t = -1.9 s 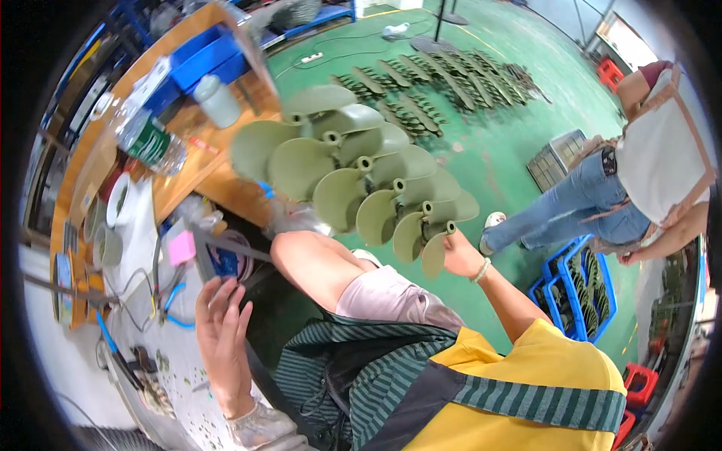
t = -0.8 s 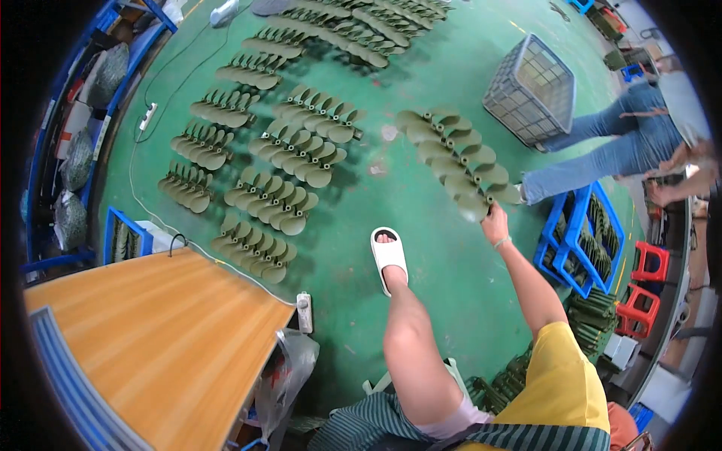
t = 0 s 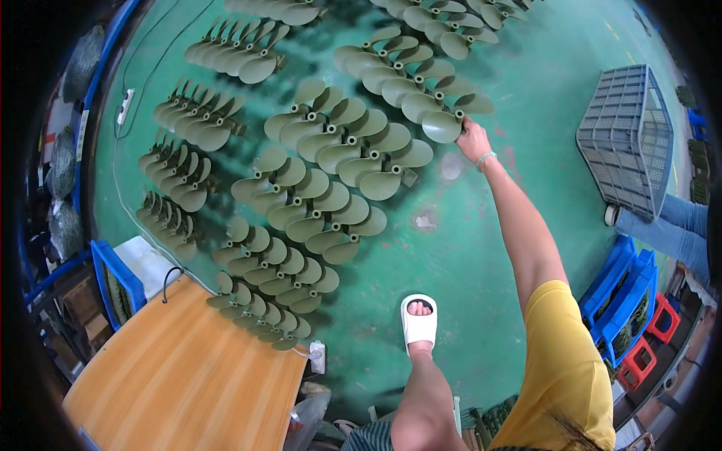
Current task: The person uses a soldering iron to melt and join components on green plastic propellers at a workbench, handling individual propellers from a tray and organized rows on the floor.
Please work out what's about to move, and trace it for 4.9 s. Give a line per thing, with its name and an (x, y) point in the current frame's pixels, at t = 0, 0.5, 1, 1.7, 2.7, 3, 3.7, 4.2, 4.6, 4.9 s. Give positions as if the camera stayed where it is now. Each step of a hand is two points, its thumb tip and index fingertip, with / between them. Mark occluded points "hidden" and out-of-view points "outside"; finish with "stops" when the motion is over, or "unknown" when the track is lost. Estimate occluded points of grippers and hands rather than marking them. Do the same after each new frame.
right hand: (449, 131)/(455, 119) (462, 149)/(480, 134) (455, 368)/(457, 362) outside unknown

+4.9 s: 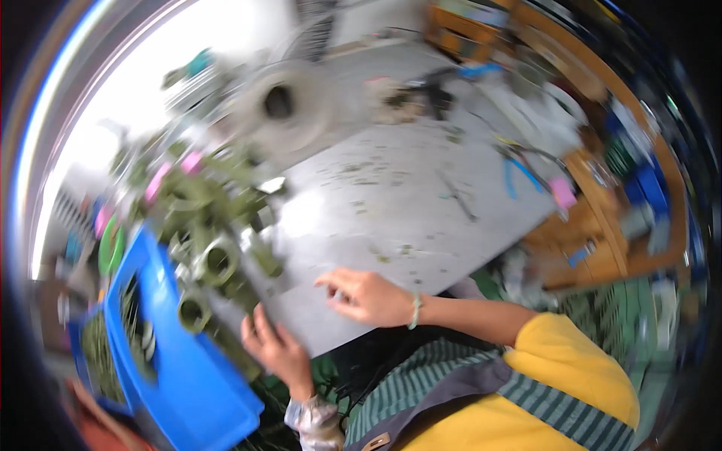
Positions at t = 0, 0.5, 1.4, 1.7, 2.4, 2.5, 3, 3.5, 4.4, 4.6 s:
green plastic base with cone socket: (223, 271) hidden hidden (233, 268) (224, 279) (225, 279) (240, 267) (244, 275) (238, 265) (230, 275)
green plastic base with cone socket: (253, 231) (253, 231) (253, 231) (253, 231) (251, 227) (258, 232) (259, 237) (284, 260) (268, 229) (253, 239)
left hand: (275, 328)/(258, 310) (271, 327)/(254, 309) (271, 299)/(269, 289) (269, 318)/(259, 310) (280, 311)/(273, 315) (284, 310)/(275, 311) (314, 285)/(296, 285) (316, 287)/(294, 284) (352, 292)/(331, 270) (311, 305)/(305, 291)
right hand: (335, 303)/(323, 284) (422, 288)/(430, 268) (412, 289)/(415, 273) (413, 298)/(410, 284) (256, 222)/(247, 189) (269, 223)/(251, 195) (257, 230)/(228, 209) (220, 307)/(209, 276) (301, 212)/(293, 188) (300, 221)/(285, 188)

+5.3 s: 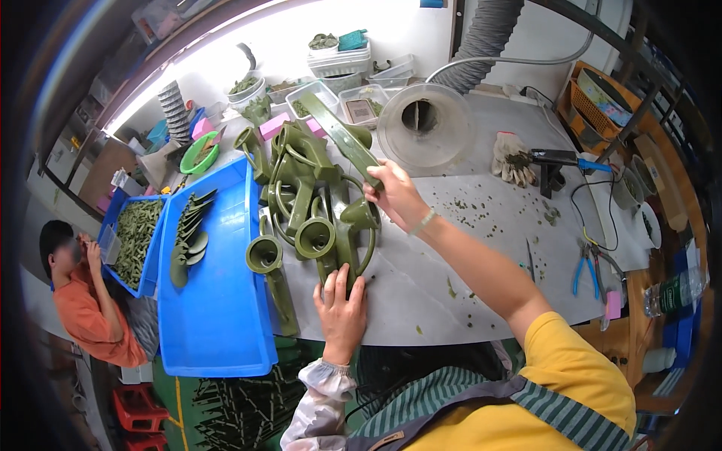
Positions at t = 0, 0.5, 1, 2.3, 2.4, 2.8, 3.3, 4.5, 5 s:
green plastic base with cone socket: (342, 139) (472, 254) (483, 262) (457, 252) (459, 249) (463, 247) (466, 250) stops
nested stack of green propellers: (187, 255) (187, 255) (187, 255) (187, 255) (194, 245) (186, 232) (184, 266) (198, 317) (212, 311)
left hand: (361, 293)/(360, 279) (431, 305)/(424, 271) (452, 310)/(437, 267) (205, 283)/(189, 251) (197, 262)/(190, 233) (186, 235)/(187, 222) (165, 265)/(163, 256) (173, 341)/(161, 320) (314, 261)/(307, 241)
right hand: (373, 171)/(370, 170) (522, 292)/(497, 294) (538, 314)/(515, 306) (497, 305)/(485, 312) (495, 308)/(483, 310) (492, 312)/(485, 303) (502, 303)/(492, 297) (602, 174)/(596, 186) (597, 148)/(590, 150)

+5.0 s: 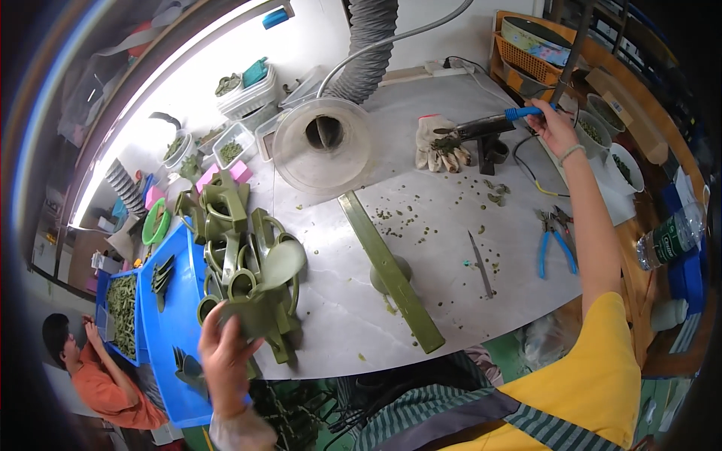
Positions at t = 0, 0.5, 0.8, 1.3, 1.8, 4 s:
green plastic propeller: (266, 295) (334, 198) (338, 195) (330, 189) (337, 191) (336, 188)
blue-handled soldering iron: (508, 115) (515, 146) (520, 182) (450, 213) (429, 212) (428, 209)
left hand: (232, 320)/(227, 301) (303, 206)/(304, 196) (306, 197)/(305, 187) (300, 196)/(300, 187) (305, 195)/(307, 187) (305, 193)/(306, 185)
right hand: (537, 100)/(530, 105) (551, 144)/(539, 144) (564, 182)/(549, 181) (498, 210)/(483, 207) (472, 211)/(458, 207) (470, 207)/(456, 205)

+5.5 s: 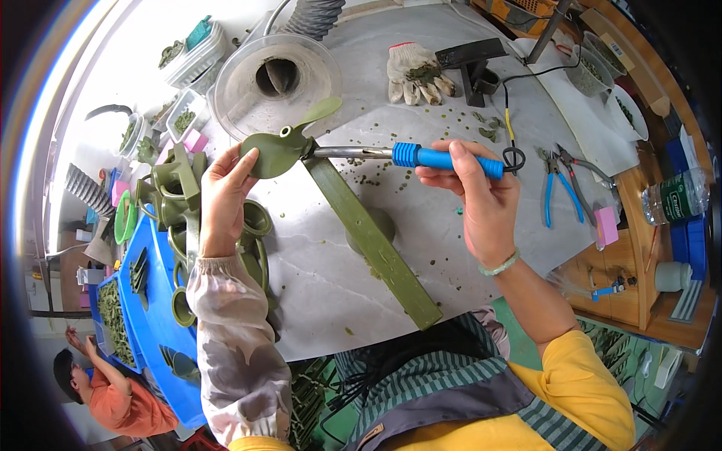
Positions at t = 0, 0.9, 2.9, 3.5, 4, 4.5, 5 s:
green plastic propeller: hidden hidden hidden hidden (194, 368) (252, 231) (249, 184)
blue-handled soldering iron: (403, 154) (405, 157) (465, 156) (490, 159) (494, 171) (480, 187) (432, 151)
left hand: (253, 153)/(255, 142) (254, 152)/(257, 142) (234, 174)/(217, 151) (199, 370)/(188, 370) (192, 383)/(186, 380) (223, 273)/(215, 248) (217, 216)/(216, 196)
right hand: (460, 149)/(439, 147) (463, 152)/(442, 149) (529, 151)/(506, 144) (559, 158)/(534, 146) (559, 168)/(534, 161) (547, 181)/(519, 177) (498, 132)/(475, 133)

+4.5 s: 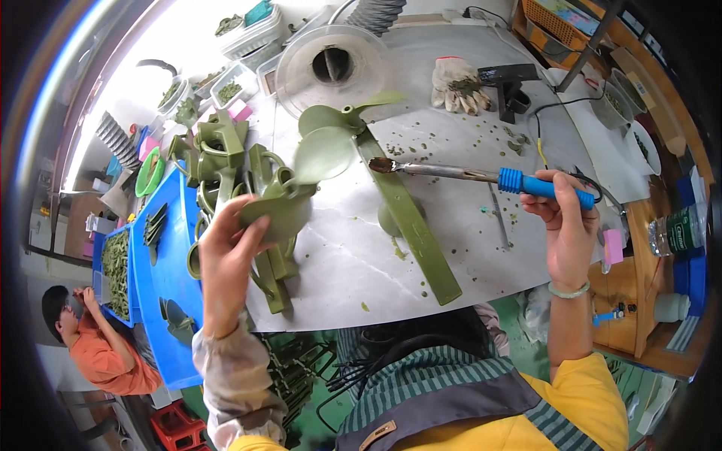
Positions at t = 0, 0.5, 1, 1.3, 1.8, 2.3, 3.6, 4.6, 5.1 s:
green plastic propeller: (294, 189) (300, 148) (294, 161) (308, 156) (354, 142) (348, 140) hidden (348, 139) (348, 137)
blue-handled soldering iron: (505, 179) (471, 140) (450, 111) (474, 127) (480, 175) (466, 171) stops
left hand: (257, 223)/(254, 200) (264, 169)/(265, 152) (257, 186)/(254, 165) (275, 177)/(272, 158) (319, 147)/(315, 130) (314, 141)/(311, 126) unknown
right hand: (561, 178)/(538, 175) (526, 130)/(507, 132) (502, 87)/(486, 93) (535, 111)/(514, 116) (533, 181)/(515, 179) (516, 179)/(498, 179) stops

